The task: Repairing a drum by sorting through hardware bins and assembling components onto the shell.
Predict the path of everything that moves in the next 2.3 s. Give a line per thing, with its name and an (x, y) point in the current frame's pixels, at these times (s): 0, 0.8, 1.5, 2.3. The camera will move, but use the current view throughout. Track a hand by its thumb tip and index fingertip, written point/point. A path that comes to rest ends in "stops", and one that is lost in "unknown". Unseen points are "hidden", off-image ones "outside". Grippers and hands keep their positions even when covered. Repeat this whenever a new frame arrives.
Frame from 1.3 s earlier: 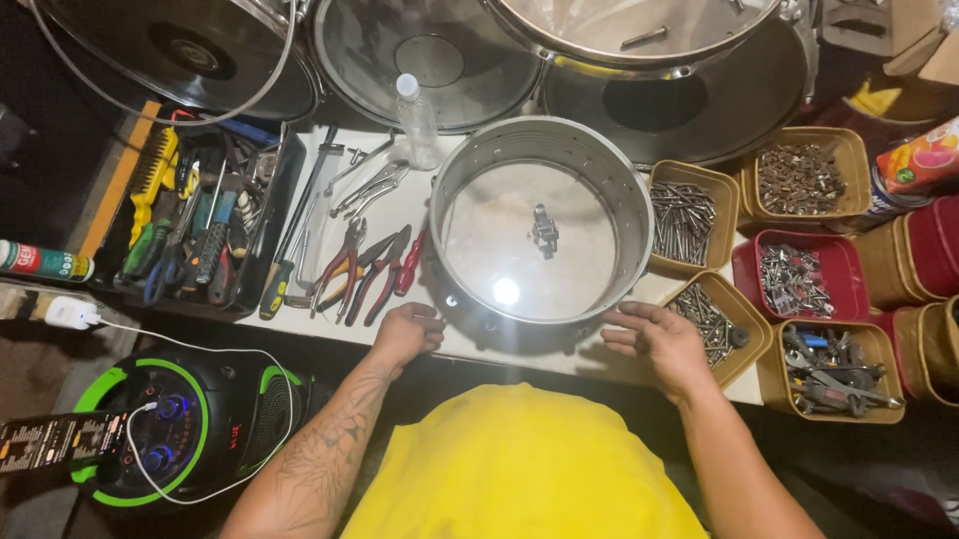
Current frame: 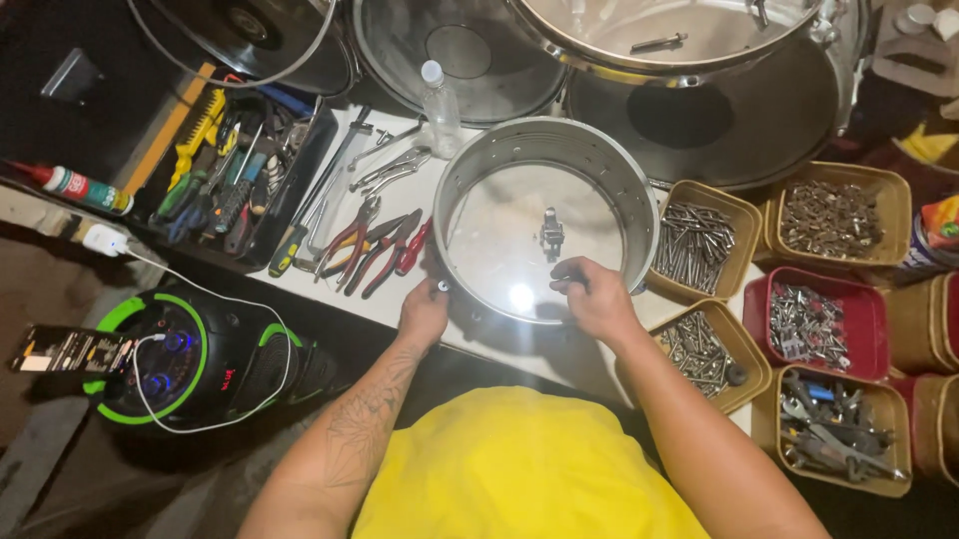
left hand: (442, 296)/(442, 289) (439, 292)/(439, 284) (438, 294)/(437, 287) (522, 251)/(536, 245)
right hand: (576, 291)/(558, 275) (584, 280)/(562, 263) (587, 279)/(565, 258) (548, 263)/(547, 246)

